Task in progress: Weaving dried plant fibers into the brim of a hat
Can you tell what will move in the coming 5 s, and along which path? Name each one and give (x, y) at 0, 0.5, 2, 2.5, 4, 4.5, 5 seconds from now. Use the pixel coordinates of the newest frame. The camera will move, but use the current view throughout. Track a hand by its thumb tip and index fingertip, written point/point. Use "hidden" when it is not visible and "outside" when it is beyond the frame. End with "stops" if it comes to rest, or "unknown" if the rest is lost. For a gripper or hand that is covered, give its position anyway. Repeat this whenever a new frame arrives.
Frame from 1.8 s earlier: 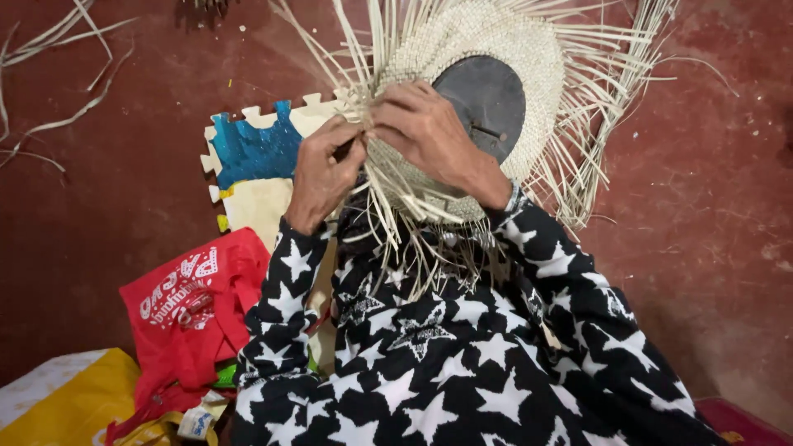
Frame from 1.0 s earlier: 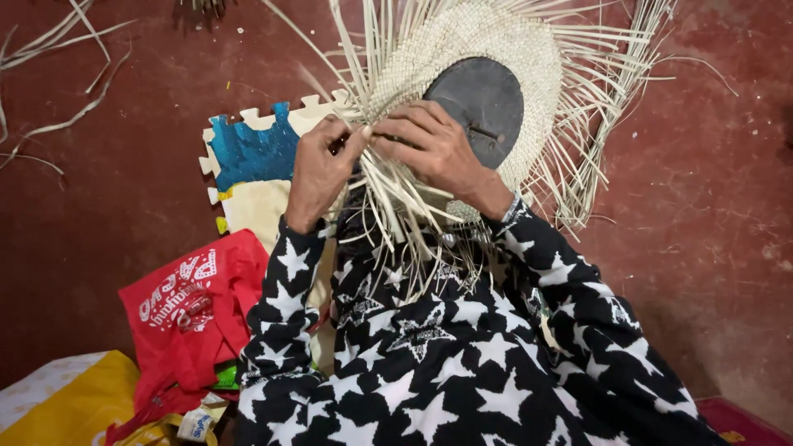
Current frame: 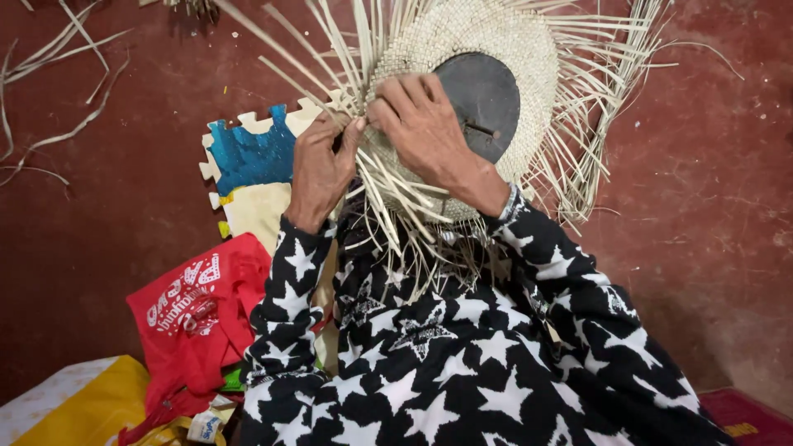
left hand: (361, 120)/(349, 144) (370, 121)/(354, 150) (360, 121)/(354, 152) (360, 119)/(348, 151) (304, 200)/(305, 199) (257, 234)/(258, 230) (219, 222)/(188, 219)
right hand: (378, 115)/(376, 112) (384, 145)/(385, 138) (439, 235)/(440, 241) (405, 144)/(405, 127) (346, 218)/(342, 216) (301, 199)/(286, 197) (287, 207)/(278, 206)

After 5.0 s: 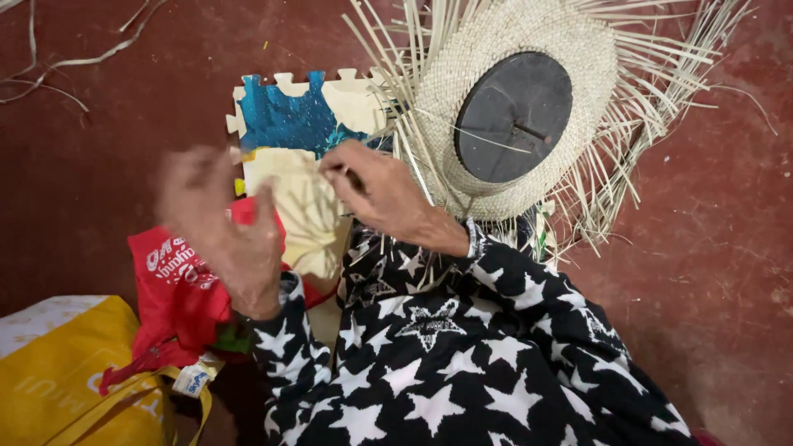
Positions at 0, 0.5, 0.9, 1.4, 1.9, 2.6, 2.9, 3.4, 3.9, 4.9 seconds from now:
left hand: (264, 176)/(233, 166) (331, 148)/(346, 146) (270, 108)/(284, 118) (236, 100)/(256, 95) (313, 192)/(317, 186) (315, 193)/(320, 203) (330, 167)/(334, 180) (366, 219)/(378, 218) (372, 159)/(374, 153) (432, 115)/(419, 137)
right hand: (333, 174)/(323, 171) (349, 154)/(342, 150) (356, 150)/(352, 155) (350, 150)/(345, 150) (328, 179)/(327, 178) (330, 182)/(325, 182) (342, 162)/(335, 154) (357, 211)/(344, 161) (700, 195)/(716, 115) (420, 201)/(427, 169)

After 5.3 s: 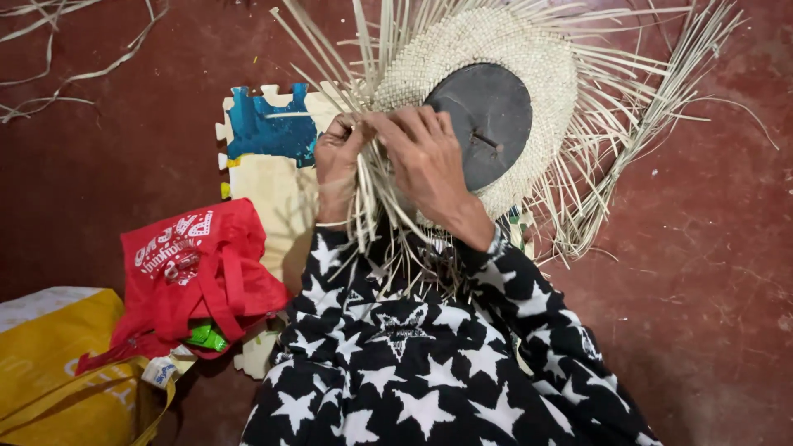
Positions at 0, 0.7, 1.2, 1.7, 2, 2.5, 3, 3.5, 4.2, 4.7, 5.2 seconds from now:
left hand: (371, 119)/(364, 127) (366, 120)/(365, 119) (371, 119)/(362, 121) (366, 117)/(350, 139) (353, 115)/(347, 136) (355, 124)/(347, 143) (353, 124)/(347, 142) (351, 130)/(360, 135) (344, 143)/(355, 133) (350, 124)/(352, 123) (345, 130)/(352, 129)
right hand: (385, 139)/(370, 119) (385, 122)/(367, 102) (372, 121)/(383, 118) (313, 177)/(296, 172) (418, 87)/(388, 82) (371, 113)/(383, 108) (447, 78)/(461, 65) (360, 134)/(358, 123) (359, 125)/(354, 121) (360, 128)/(362, 118) (355, 108)/(356, 102)

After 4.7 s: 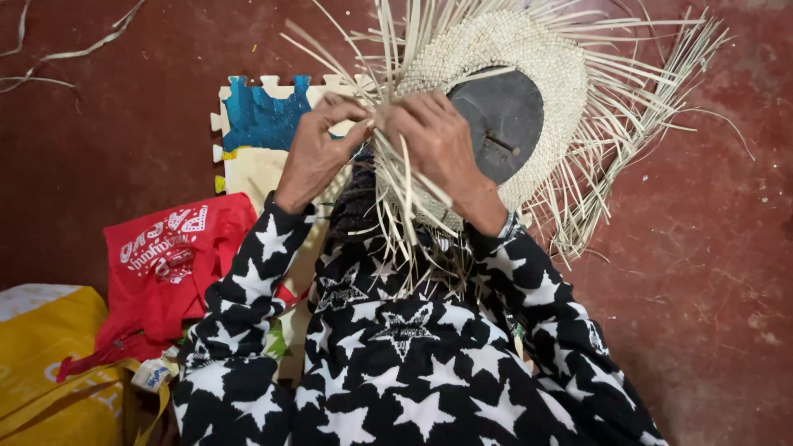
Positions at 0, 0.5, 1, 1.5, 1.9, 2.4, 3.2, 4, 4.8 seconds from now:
left hand: (372, 122)/(374, 122) (368, 128)/(375, 128) (375, 118)/(379, 117) (378, 118)/(377, 130) (373, 117)/(364, 124) (386, 119)/(388, 117) (385, 110)/(374, 120) stops
right hand: (381, 127)/(384, 117) (379, 107)/(380, 101) (396, 136)/(385, 132) (394, 125)/(393, 123) (374, 101)/(381, 85) (386, 85)/(396, 92) (410, 109)/(412, 95) (407, 92)/(398, 79) (398, 101)/(405, 101)

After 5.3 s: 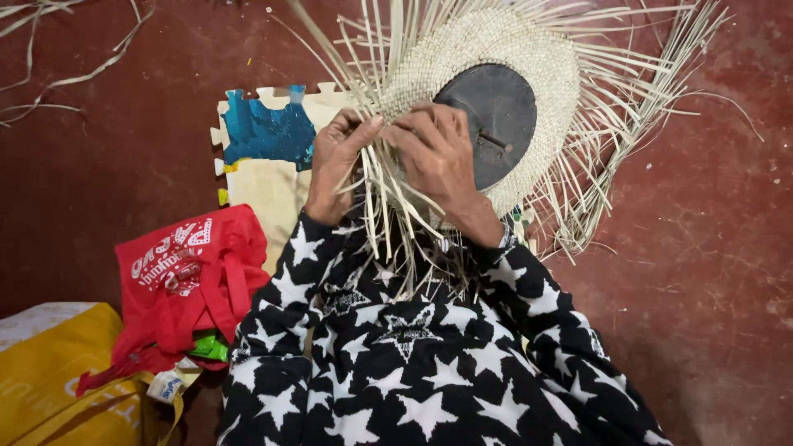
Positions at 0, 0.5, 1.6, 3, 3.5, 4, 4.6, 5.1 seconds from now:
left hand: (385, 120)/(377, 126) (379, 119)/(369, 116) (363, 124)/(363, 141) (366, 120)/(374, 128) (368, 121)/(370, 112) (372, 116)/(371, 127) (369, 116)/(375, 104) (366, 111)/(364, 124)
right hand: (388, 137)/(385, 137) (393, 127)/(391, 120) (380, 115)/(380, 105) (384, 130)/(370, 125) (380, 122)/(378, 109) (383, 99)/(383, 91) (390, 114)/(387, 97) (391, 136)/(383, 132)

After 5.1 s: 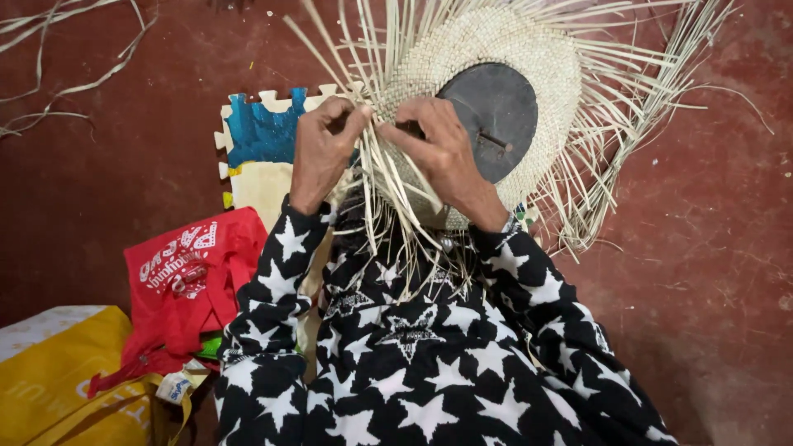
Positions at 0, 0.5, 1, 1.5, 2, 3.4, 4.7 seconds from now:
left hand: (366, 114)/(364, 127) (373, 117)/(386, 113) (378, 115)/(381, 126) (389, 106)/(382, 122) (383, 111)/(369, 117) (366, 126)/(378, 126) (368, 113)/(375, 121)
right hand: (390, 139)/(383, 135) (376, 92)/(376, 77) (394, 90)/(406, 90) (399, 122)/(387, 112) (387, 115)/(388, 111) (368, 117)/(366, 101) (377, 120)/(380, 108)

